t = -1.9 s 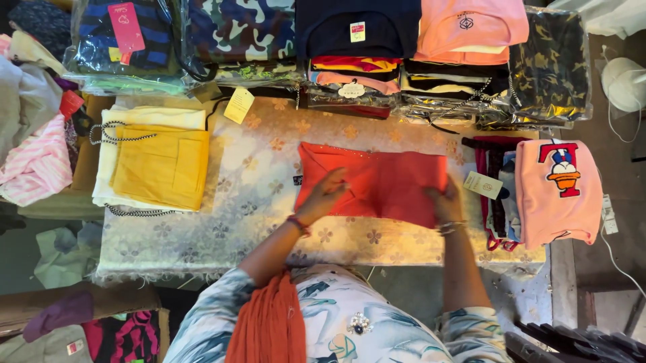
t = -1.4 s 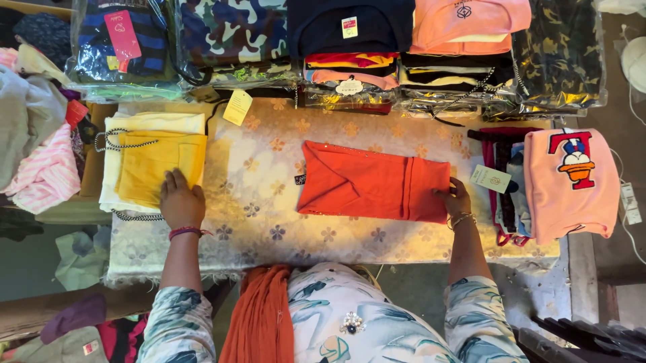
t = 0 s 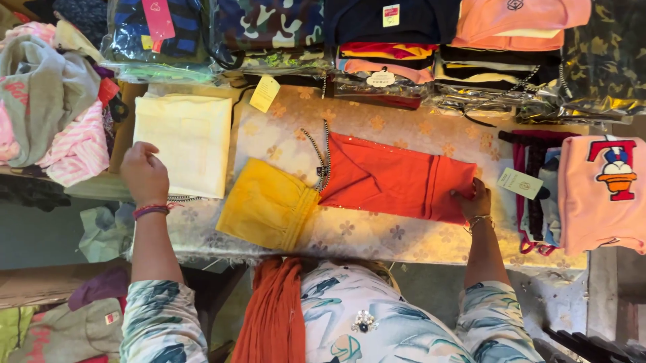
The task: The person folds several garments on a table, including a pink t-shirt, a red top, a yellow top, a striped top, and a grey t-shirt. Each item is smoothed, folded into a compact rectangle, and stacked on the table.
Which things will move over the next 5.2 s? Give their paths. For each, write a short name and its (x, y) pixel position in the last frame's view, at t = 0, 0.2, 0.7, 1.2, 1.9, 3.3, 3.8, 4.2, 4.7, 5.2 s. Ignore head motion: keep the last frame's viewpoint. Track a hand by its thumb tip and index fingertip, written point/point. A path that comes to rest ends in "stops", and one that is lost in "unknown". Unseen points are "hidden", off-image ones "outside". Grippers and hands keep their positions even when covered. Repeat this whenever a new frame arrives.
cream white pants: (183, 145) (177, 141) (173, 126) (381, 210) (367, 216) (405, 209) (393, 202) (390, 207) (400, 203) (397, 203)
left hand: (153, 156)/(160, 151) (221, 166)/(200, 150) (149, 140)/(153, 133) (348, 218)/(342, 186) (315, 200)/(323, 188) (320, 185)/(328, 175) (243, 158)/(248, 146) (229, 169)/(231, 161) (230, 184)/(247, 170) (207, 165)/(230, 149)
right hand: (451, 194)/(474, 178) (451, 193)/(474, 176) (455, 179)/(476, 169) (382, 180)/(361, 172) (374, 204)/(392, 188) (363, 193)/(374, 178) (516, 228)/(518, 220) (492, 235)/(499, 229) (498, 222)/(502, 216) (503, 228)/(497, 225)

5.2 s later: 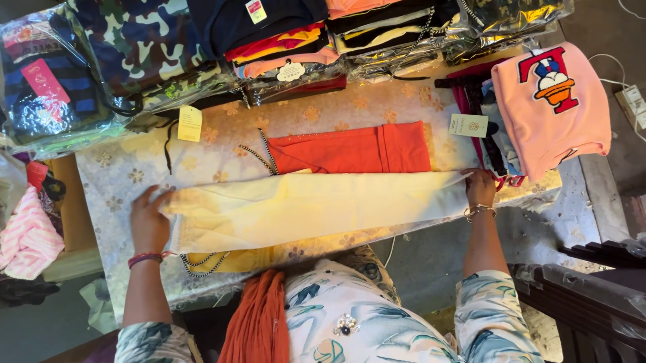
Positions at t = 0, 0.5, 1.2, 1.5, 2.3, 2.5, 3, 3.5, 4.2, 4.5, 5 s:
cream white pants: (318, 208) (320, 208) (232, 222) (212, 233) (203, 240) (212, 236) (219, 229) (208, 234) (169, 236) (155, 231) (177, 220)
left hand: (157, 217)/(174, 194) (333, 210)/(337, 183) (331, 194)/(332, 171) (255, 188)/(265, 178) (235, 193)/(228, 197) (236, 195)/(230, 189) (237, 198)/(225, 193) (238, 208)/(226, 186) (250, 233)/(232, 213) (166, 237)/(172, 222) (183, 193)/(179, 194)
right hand: (470, 174)/(464, 173) (455, 177)/(470, 175) (351, 193)/(345, 160) (320, 192)/(317, 172) (332, 181)/(334, 172) (331, 180)/(334, 171) (326, 185)/(331, 173) (338, 200)/(338, 192) (255, 227)/(245, 200) (259, 226)/(251, 197) (267, 228)/(260, 205)

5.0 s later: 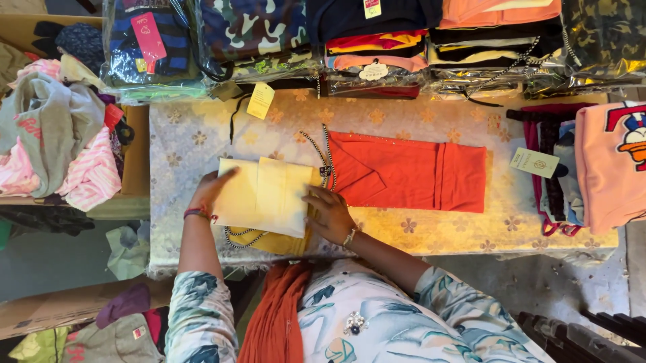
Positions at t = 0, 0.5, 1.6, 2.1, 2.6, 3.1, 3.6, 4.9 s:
red sequined top: (408, 172) (408, 172) (408, 172) (459, 162) (513, 169) (459, 166) (410, 166) (421, 151)
cream white pants: (264, 196) (296, 181) (482, 122) (540, 137) (540, 137) (540, 137) (540, 137) hidden
left hand: (234, 169)/(229, 169) (265, 193)/(244, 188) (349, 153)/(330, 132) (390, 179)/(390, 150) (393, 175)/(387, 148) (363, 150)/(376, 148) (357, 163)/(343, 169) (375, 180)/(360, 138)
right hand: (307, 220)/(305, 197) (326, 216)/(329, 183) (394, 172)/(412, 147) (427, 184)/(454, 159) (492, 177)/(485, 158) (398, 192)/(395, 160) (442, 192)/(442, 182) (397, 184)/(429, 147)

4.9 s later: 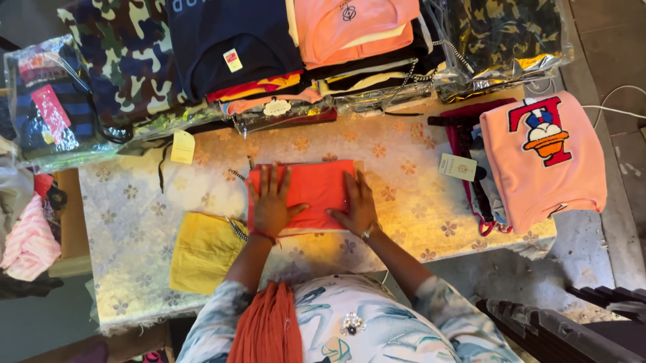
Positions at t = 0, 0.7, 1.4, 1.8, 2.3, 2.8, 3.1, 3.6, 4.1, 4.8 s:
red sequined top: (306, 196) (326, 202) (331, 203) (333, 212) (315, 233) (221, 253) (87, 134) (117, 40) (124, 58) (124, 58)
cream white pants: hidden (300, 191) (331, 253) (329, 267) (310, 280) (204, 322) (95, 211) (131, 90) stops
left hand: (309, 209)/(287, 170) (303, 216)/(310, 206) (306, 223)/(301, 220) (313, 238)/(307, 228) (291, 242)/(292, 227) (201, 279)/(198, 253) (87, 181)/(64, 154) (103, 85)/(98, 71) (120, 133)/(69, 116) (194, 246)/(187, 242)
right hand: (328, 210)/(349, 172) (354, 215)/(360, 185) (348, 221)/(348, 223) (351, 234)/(348, 230) (341, 240)/(333, 229) (254, 269)/(249, 234) (149, 170)/(144, 112) (156, 89)/(151, 54) (167, 106)/(167, 86) outside

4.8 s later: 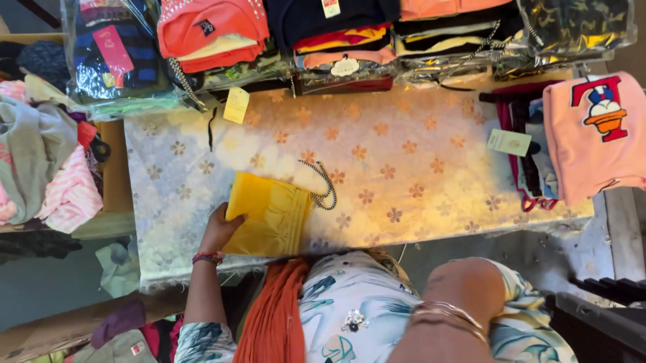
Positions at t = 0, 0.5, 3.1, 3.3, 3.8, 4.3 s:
folded yellow drawstring pants: (265, 215) (170, 183) stops
pink and black striped top: (169, 335) hidden hidden (125, 335) (382, 187) (387, 194)
left hand: (245, 216)/(237, 212) (153, 191)/(144, 178) (101, 329)/(100, 322) (115, 309)/(115, 301) (366, 222)/(363, 199) (366, 223)/(370, 214)
right hand: outside outside (403, 228)/(416, 199) (405, 226)/(417, 198) (405, 215)/(410, 194) (386, 212)/(382, 194)

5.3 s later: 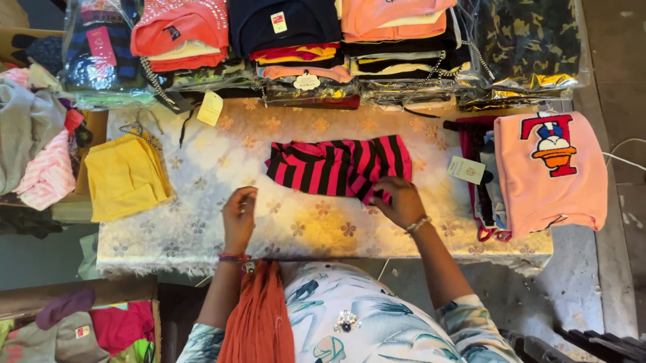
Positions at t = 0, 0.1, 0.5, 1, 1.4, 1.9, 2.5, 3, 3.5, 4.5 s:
pink and black striped top: (340, 167) (339, 168) (339, 172) (322, 184) (315, 123) (309, 168) (313, 179) (310, 179) (309, 175) (309, 167)
left hand: (253, 194)/(255, 191) (271, 195)/(273, 189) (331, 219)/(335, 190) (258, 177)/(259, 167) (218, 146)/(220, 134) (246, 231)/(257, 222) (245, 251)/(248, 240) (234, 215)/(232, 213) (249, 225)/(237, 212) (230, 199)/(233, 191)
right hand: (372, 199)/(376, 189) (365, 190)/(366, 181) (342, 213)/(339, 206) (401, 177)/(396, 167) (423, 139)/(413, 125) (383, 215)/(377, 208) (375, 237)/(372, 226) (374, 230)/(372, 221) (376, 231)/(372, 220) (380, 198)/(376, 187)

